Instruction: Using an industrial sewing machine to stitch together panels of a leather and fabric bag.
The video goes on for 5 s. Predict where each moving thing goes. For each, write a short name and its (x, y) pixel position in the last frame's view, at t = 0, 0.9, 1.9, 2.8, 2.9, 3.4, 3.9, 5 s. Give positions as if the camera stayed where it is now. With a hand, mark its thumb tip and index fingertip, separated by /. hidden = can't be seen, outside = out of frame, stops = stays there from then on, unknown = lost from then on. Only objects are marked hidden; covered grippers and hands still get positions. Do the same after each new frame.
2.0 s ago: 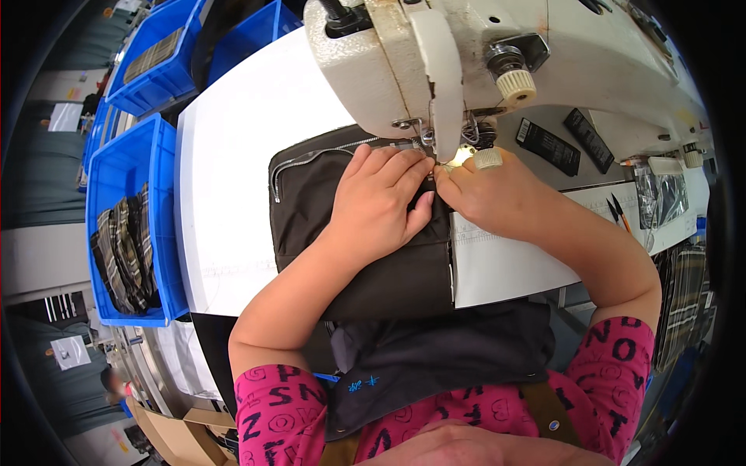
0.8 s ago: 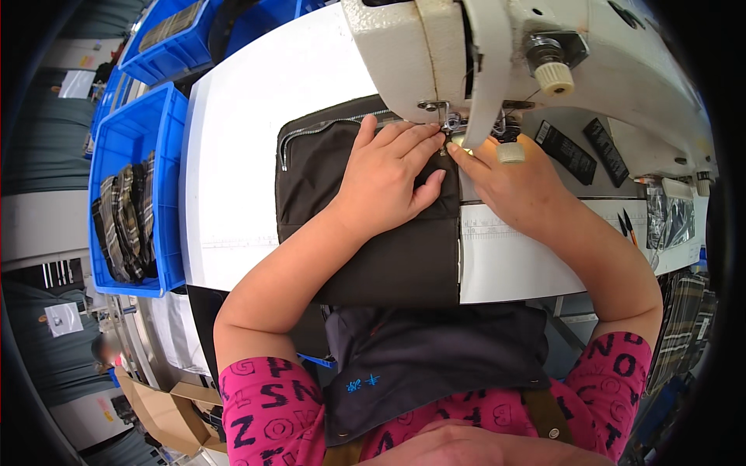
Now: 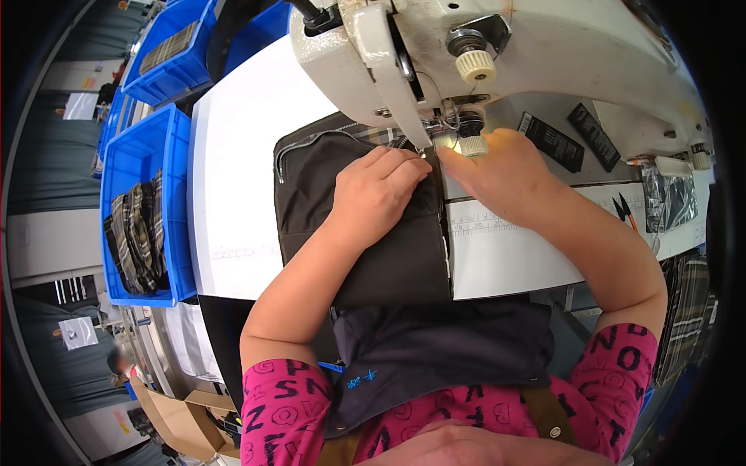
left hand: (416, 176)/(424, 167) (418, 185)/(427, 160) (423, 185)/(427, 161) (411, 143)/(397, 144) (413, 136)/(399, 131) (409, 142)/(394, 131) (412, 149)/(406, 144) (403, 148)/(411, 143)
right hand: (467, 173)/(470, 172) (458, 187)/(451, 174) (460, 176)/(455, 164) (457, 201)/(439, 174) (457, 201)/(438, 173) (449, 191)/(431, 167) (438, 151)/(443, 149) (470, 159)/(462, 152)

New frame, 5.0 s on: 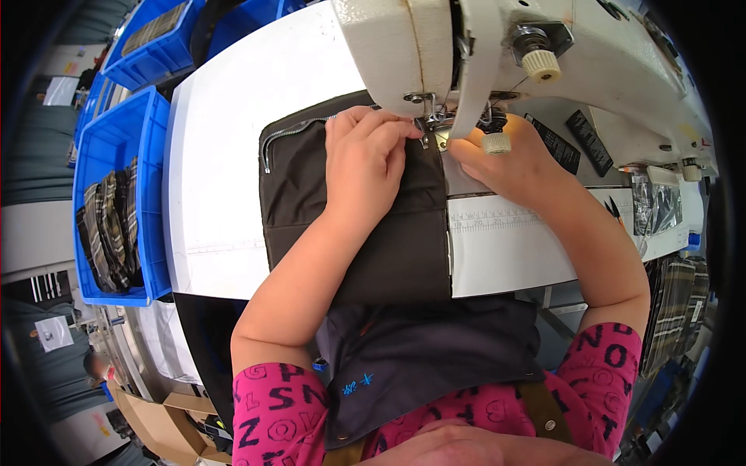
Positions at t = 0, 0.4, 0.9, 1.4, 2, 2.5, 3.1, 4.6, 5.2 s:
dark brown zippered bag panel with plaid lining: (356, 230) (358, 230) (360, 230) (355, 211) (360, 210) (359, 210) (362, 211) (359, 182) (354, 172)
left hand: (401, 141)/(410, 136) (406, 188)/(427, 164) (411, 185)/(430, 158) (410, 158)/(425, 137) (411, 163)/(410, 155) (401, 169)/(422, 157) (410, 189)/(431, 166) (401, 156)/(422, 134) (404, 154)/(422, 132)
right hand: (467, 156)/(461, 148) (479, 153)/(476, 148) (466, 176)/(441, 152) (465, 163)/(443, 140) (463, 196)/(453, 181) (452, 211)/(445, 201) (451, 211)/(453, 209) (456, 171)/(439, 156) (457, 168)/(437, 148)

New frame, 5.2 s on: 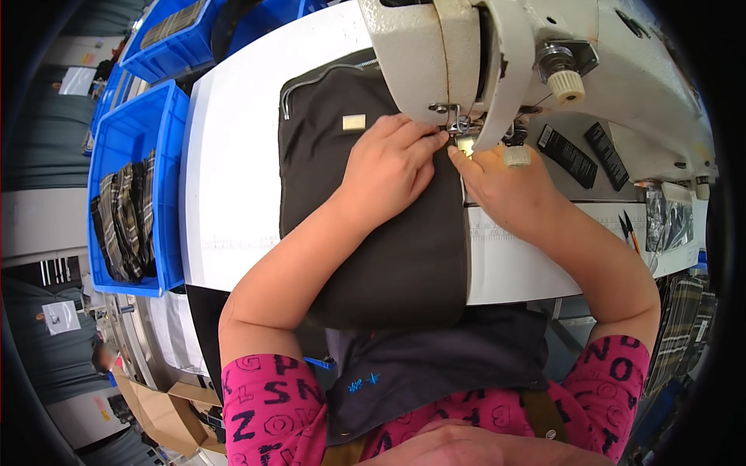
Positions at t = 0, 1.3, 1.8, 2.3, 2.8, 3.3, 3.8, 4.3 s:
dark brown zippered bag panel with plaid lining: (373, 175) (378, 184) (367, 160) (371, 161) (373, 190) (375, 178) stops
left hand: (423, 159)/(442, 138) (430, 205)/(446, 177) (429, 181)/(444, 147) (430, 199)/(443, 158) (411, 288)/(419, 258) (425, 244)/(449, 239) (436, 245)/(454, 243) (432, 247)/(450, 245)
right hand: (476, 175)/(456, 154) (473, 230)/(459, 199) (471, 231)/(452, 188) (478, 218)/(451, 197) (484, 273)/(468, 255) (451, 296)/(450, 277) (446, 302)/(449, 279) (446, 303)/(450, 282)

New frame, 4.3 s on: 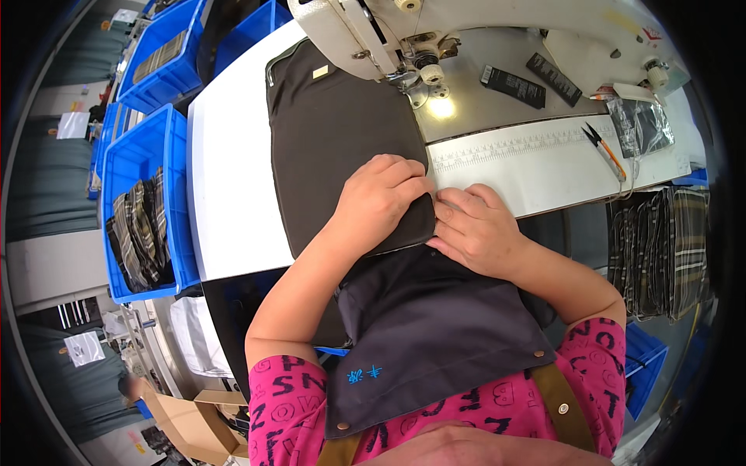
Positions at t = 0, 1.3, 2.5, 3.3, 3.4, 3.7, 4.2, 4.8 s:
left hand: (410, 192)/(424, 184) (284, 134)/(277, 147) (273, 142)/(261, 134) (287, 198)/(273, 172) (300, 196)/(282, 170) (290, 188)/(279, 167) (317, 173)/(307, 146) (416, 158)/(414, 123)
right hand: (437, 244)/(434, 221) (444, 247)/(445, 225) (444, 243)/(437, 226) (248, 233)/(240, 197) (253, 214)/(256, 177) (324, 190)/(323, 145) (438, 225)/(427, 177) (448, 235)/(432, 194)

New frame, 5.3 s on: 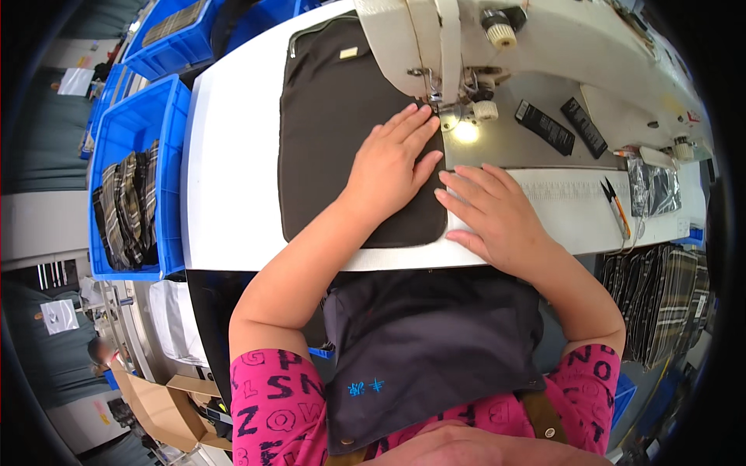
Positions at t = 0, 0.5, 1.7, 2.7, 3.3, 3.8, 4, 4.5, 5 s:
dark brown zippered bag panel with plaid lining: (361, 123) (366, 132) (363, 124) (354, 87) (348, 69) (351, 74) (350, 75) (347, 76) (339, 93)
left hand: (433, 154)/(435, 119) (420, 202)/(436, 181) (426, 204)/(436, 177) (425, 162)/(434, 129) (420, 129)/(410, 108) (413, 155)/(426, 143) (409, 155)/(426, 142) (404, 149)/(429, 138) (412, 151)/(433, 124)
right hand: (455, 235)/(447, 197) (466, 247)/(450, 226) (465, 247)/(450, 229) (468, 196)/(451, 177) (465, 155)/(447, 140) (466, 164)/(443, 148) (467, 165)/(445, 147) (465, 163)/(444, 141) (467, 157)/(444, 134)

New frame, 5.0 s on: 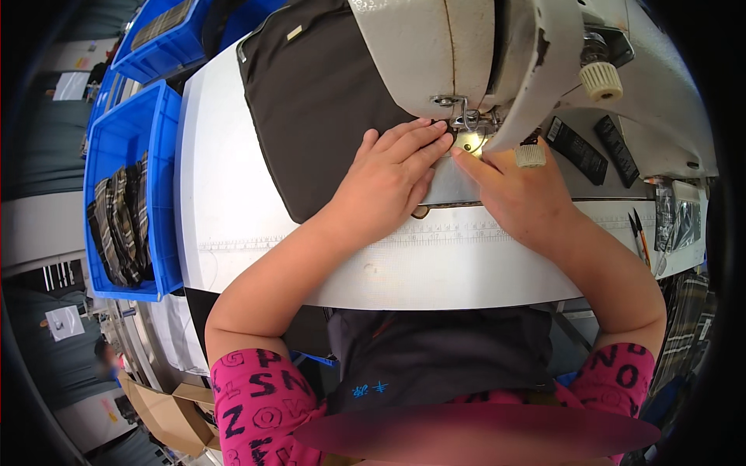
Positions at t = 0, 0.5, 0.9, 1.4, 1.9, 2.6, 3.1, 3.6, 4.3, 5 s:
dark brown zippered bag panel with plaid lining: (340, 105) (330, 128) (328, 130) (330, 180) (336, 208) (322, 198) (319, 199) (383, 366) (370, 256) (371, 222)
left hand: (425, 174)/(450, 144) (452, 191)/(444, 129) (455, 188)/(442, 128) (433, 189)/(450, 147) (454, 202)/(449, 147) (458, 177)/(450, 126) (452, 289)/(473, 219) outside/(439, 435) (374, 169)/(371, 139) (429, 135)/(435, 114)
right hand: (487, 182)/(463, 155) (488, 182)/(461, 148) (488, 182)/(461, 150) (490, 183)/(465, 161) (490, 188)/(469, 166) (500, 179)/(473, 159) (501, 158)/(483, 141) (436, 300)/(409, 267) (435, 322)/(420, 308) (432, 320)/(432, 300)

